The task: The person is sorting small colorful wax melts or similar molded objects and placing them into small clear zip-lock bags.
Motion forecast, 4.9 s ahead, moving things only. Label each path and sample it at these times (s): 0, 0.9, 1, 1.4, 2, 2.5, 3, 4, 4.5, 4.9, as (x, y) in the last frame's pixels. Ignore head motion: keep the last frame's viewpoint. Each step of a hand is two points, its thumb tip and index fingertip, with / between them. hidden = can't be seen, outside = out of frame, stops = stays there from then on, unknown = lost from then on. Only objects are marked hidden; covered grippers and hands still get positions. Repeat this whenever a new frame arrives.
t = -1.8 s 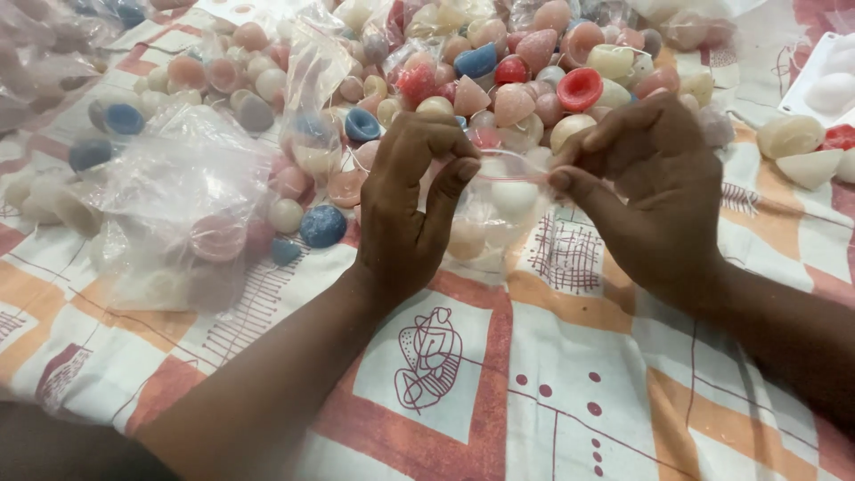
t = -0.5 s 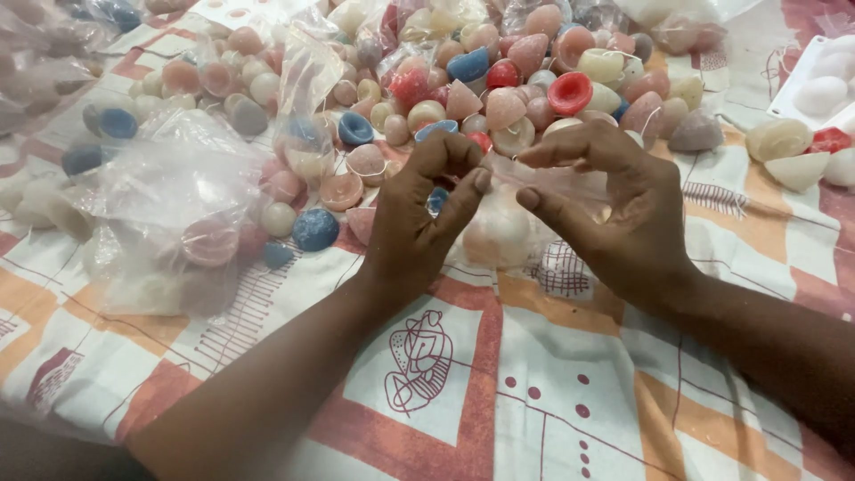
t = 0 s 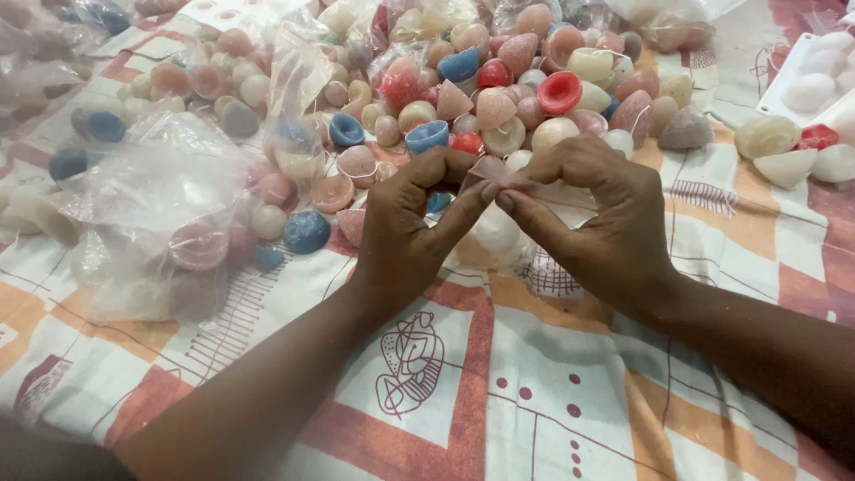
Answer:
small zip-lock bag of pale wax melts: (508, 224) (503, 229) (499, 225) (499, 223) (488, 220) (481, 211) (475, 210) (490, 216) (466, 205) (471, 251)
left hand: (488, 193)/(487, 180) (491, 193)/(488, 187) (479, 185)/(479, 182) (490, 191)/(488, 184) (488, 193)/(488, 181) (471, 182)/(471, 170) (459, 170)/(475, 160) (479, 172)/(471, 168) (424, 140)/(450, 152) (446, 190)/(440, 187)
right hand: (508, 202)/(516, 188) (507, 201)/(516, 185) (513, 198)/(521, 187) (515, 196)/(521, 187) (521, 194)/(528, 192) (526, 190)/(530, 185) (529, 186)/(554, 194) (521, 187)/(523, 180) (517, 195)/(529, 201) (517, 220)/(528, 228)

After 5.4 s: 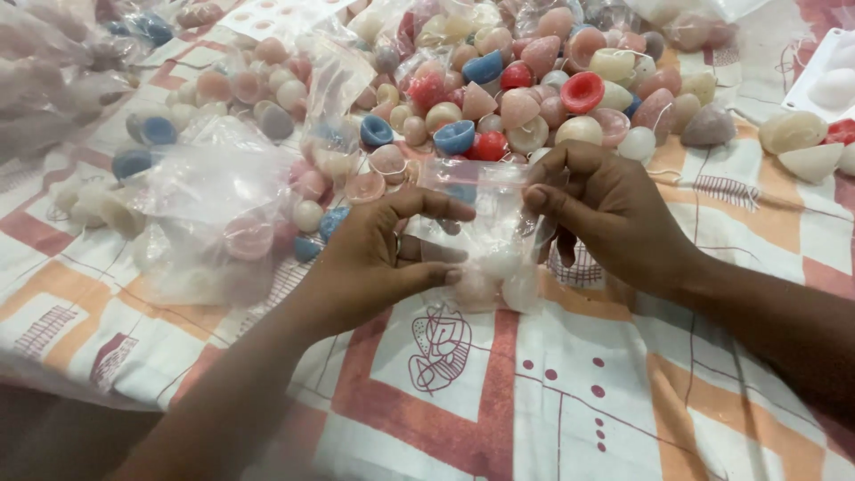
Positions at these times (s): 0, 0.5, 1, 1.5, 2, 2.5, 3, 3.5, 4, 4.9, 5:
small zip-lock bag of pale wax melts: (484, 238) (221, 168) (214, 176) (238, 186) stops
larger clear zip-lock bag: hidden hidden hidden hidden (228, 478) outside outside (300, 401) (458, 325) (445, 315) (448, 307)
pink dome wax melt: (390, 220) (390, 220) (390, 220) (390, 220) (390, 220) (390, 220) (390, 220) (390, 220) (390, 220) (426, 215) (426, 225)
left hand: (454, 281)/(471, 224) (238, 195)/(192, 143) (243, 215)/(218, 177) (136, 444)/(101, 381) (225, 455)/(227, 428) outside outside/(24, 446) (287, 336)/(275, 277) (445, 269)/(424, 251) (423, 268)/(408, 232) (421, 266)/(407, 227)
right hand: (538, 190)/(539, 191) (352, 189)/(355, 140) (232, 243)/(231, 182) (128, 478)/(101, 388) (202, 470)/(160, 453) outside/(168, 443) (145, 471)/(125, 444) (350, 289)/(359, 284) (488, 245)/(469, 242) (439, 209)/(426, 198) (441, 214)/(439, 203)

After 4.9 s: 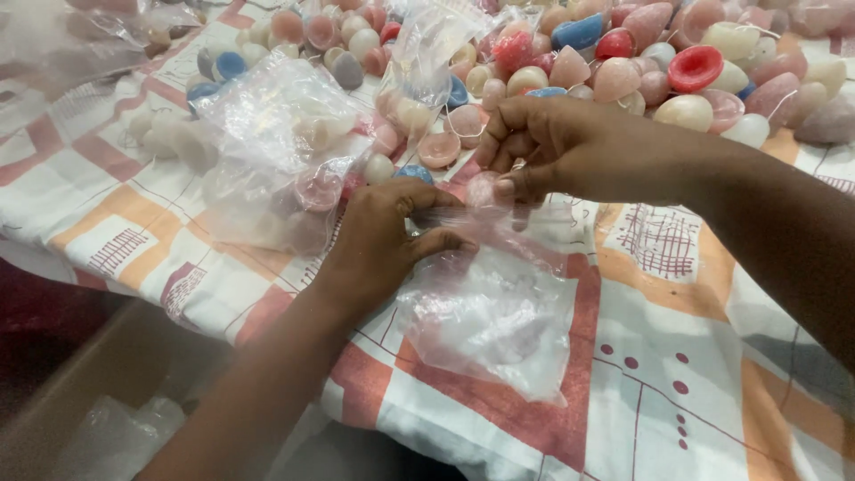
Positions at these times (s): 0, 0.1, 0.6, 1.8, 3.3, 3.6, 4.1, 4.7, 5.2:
larger clear zip-lock bag: (488, 301) (492, 293) (502, 263) (497, 250) (497, 262) (498, 262) (500, 182) (508, 193) (510, 180)
pink dome wax melt: (484, 191) (481, 202) (491, 218) (460, 216) (470, 230) (468, 231) (462, 160) (455, 270) (460, 254)
pink dome wax melt: (504, 154) (504, 153) (505, 150) (484, 205) (498, 230) (499, 235) (496, 165) (501, 265) (506, 259)
red dome wax melt with wick: hidden hidden hidden hidden (502, 193) (534, 228) (534, 143) (552, 262) (558, 257)
left hand: (470, 249)/(457, 207) (468, 246)/(456, 203) (468, 246)/(464, 192) (449, 230)/(446, 166) (453, 214)/(456, 205) (453, 208)/(455, 192) (429, 142)/(432, 129) (438, 110)/(433, 111) (458, 132)/(466, 120)
right hand: (496, 186)/(481, 173) (497, 191)/(495, 180) (533, 177)/(504, 196) (472, 193)/(452, 190) (514, 190)/(493, 182) (551, 179)/(529, 191) (590, 122)/(594, 109) (601, 125)/(581, 94) (594, 104)/(573, 82)

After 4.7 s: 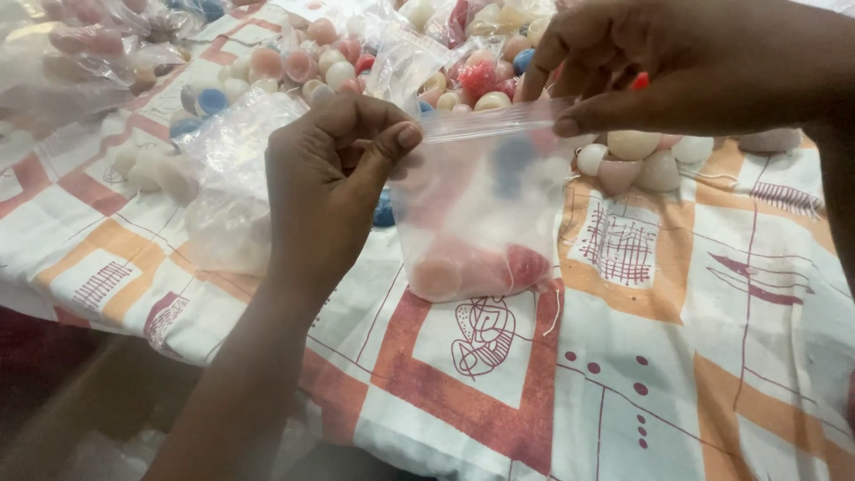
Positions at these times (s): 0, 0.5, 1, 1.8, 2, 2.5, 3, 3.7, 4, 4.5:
larger clear zip-lock bag: (481, 203) (484, 191) (489, 207) (499, 240) (501, 254) (477, 257) (477, 243) stops
pink dome wax melt: (436, 278) (441, 262) (444, 266) (444, 290) (437, 308) (431, 328) (443, 299) stops
pink dome wax melt: (481, 271) (487, 265) (490, 268) (496, 289) (492, 301) (480, 318) (489, 294) stops
red dome wax melt with wick: (525, 266) (532, 261) (535, 263) (543, 292) (548, 309) (528, 311) (534, 287) stops
left hand: (411, 130)/(407, 131) (432, 148)/(441, 137) (413, 133)/(424, 146) (449, 173)/(438, 158) (443, 196)/(426, 181) (417, 172)/(405, 155) (428, 165)/(412, 157) (434, 171)/(420, 157) (433, 176)/(428, 163) (432, 175)/(430, 163)
right hand: (563, 137)/(545, 109) (556, 118)/(537, 99) (560, 166)/(564, 151) (475, 187)/(485, 163) (462, 206)/(483, 186) (435, 187)/(444, 154) (439, 171)/(454, 158) (446, 175)/(459, 168) (446, 179)/(458, 170) (469, 180)/(480, 164)

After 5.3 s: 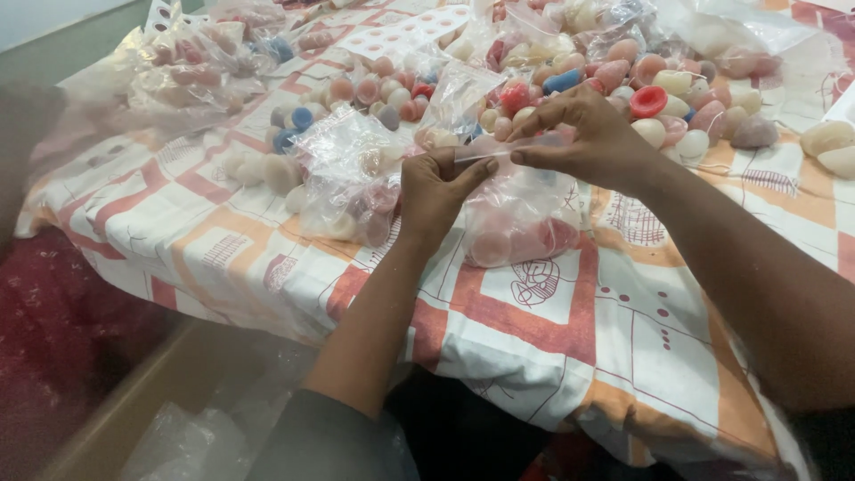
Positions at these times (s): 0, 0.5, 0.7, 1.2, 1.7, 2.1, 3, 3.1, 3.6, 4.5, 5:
left hand: (490, 165)/(491, 155) (492, 163)/(493, 155) (493, 163)/(493, 156) (488, 159)/(489, 151) (492, 164)/(493, 157) (489, 163)/(491, 156) (484, 157)/(484, 152) (484, 157)/(485, 151) (485, 155)/(486, 149) (481, 155)/(479, 151) (475, 154)/(472, 149)
right hand: (516, 165)/(511, 144) (509, 166)/(508, 143) (509, 166)/(509, 149) (501, 162)/(507, 153) (505, 163)/(504, 152) (502, 165)/(507, 151) (508, 158)/(516, 145) (508, 157)/(514, 143) (517, 152)/(522, 144) (547, 146)/(552, 141) (555, 135)/(548, 135)

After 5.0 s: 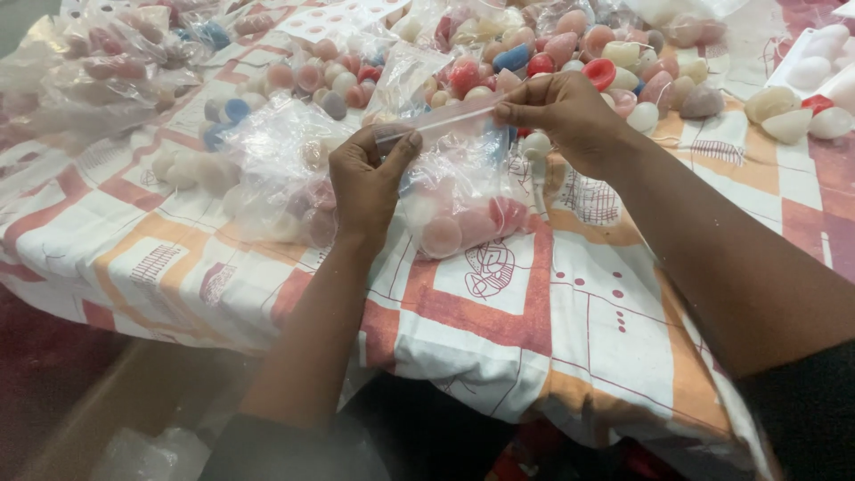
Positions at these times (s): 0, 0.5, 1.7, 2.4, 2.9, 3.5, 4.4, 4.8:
left hand: (416, 138)/(415, 133) (414, 137)/(413, 132) (426, 139)/(427, 136) (432, 142)/(432, 131) (439, 147)/(435, 144) (433, 146)/(430, 144) (410, 137)/(411, 130) (404, 129)/(407, 131)
right hand: (499, 114)/(493, 115) (498, 98)/(492, 96) (477, 120)/(483, 122) (460, 128)/(463, 122) (450, 143)/(453, 137) (469, 135)/(463, 127) (506, 107)/(508, 103) (496, 112)/(496, 113)

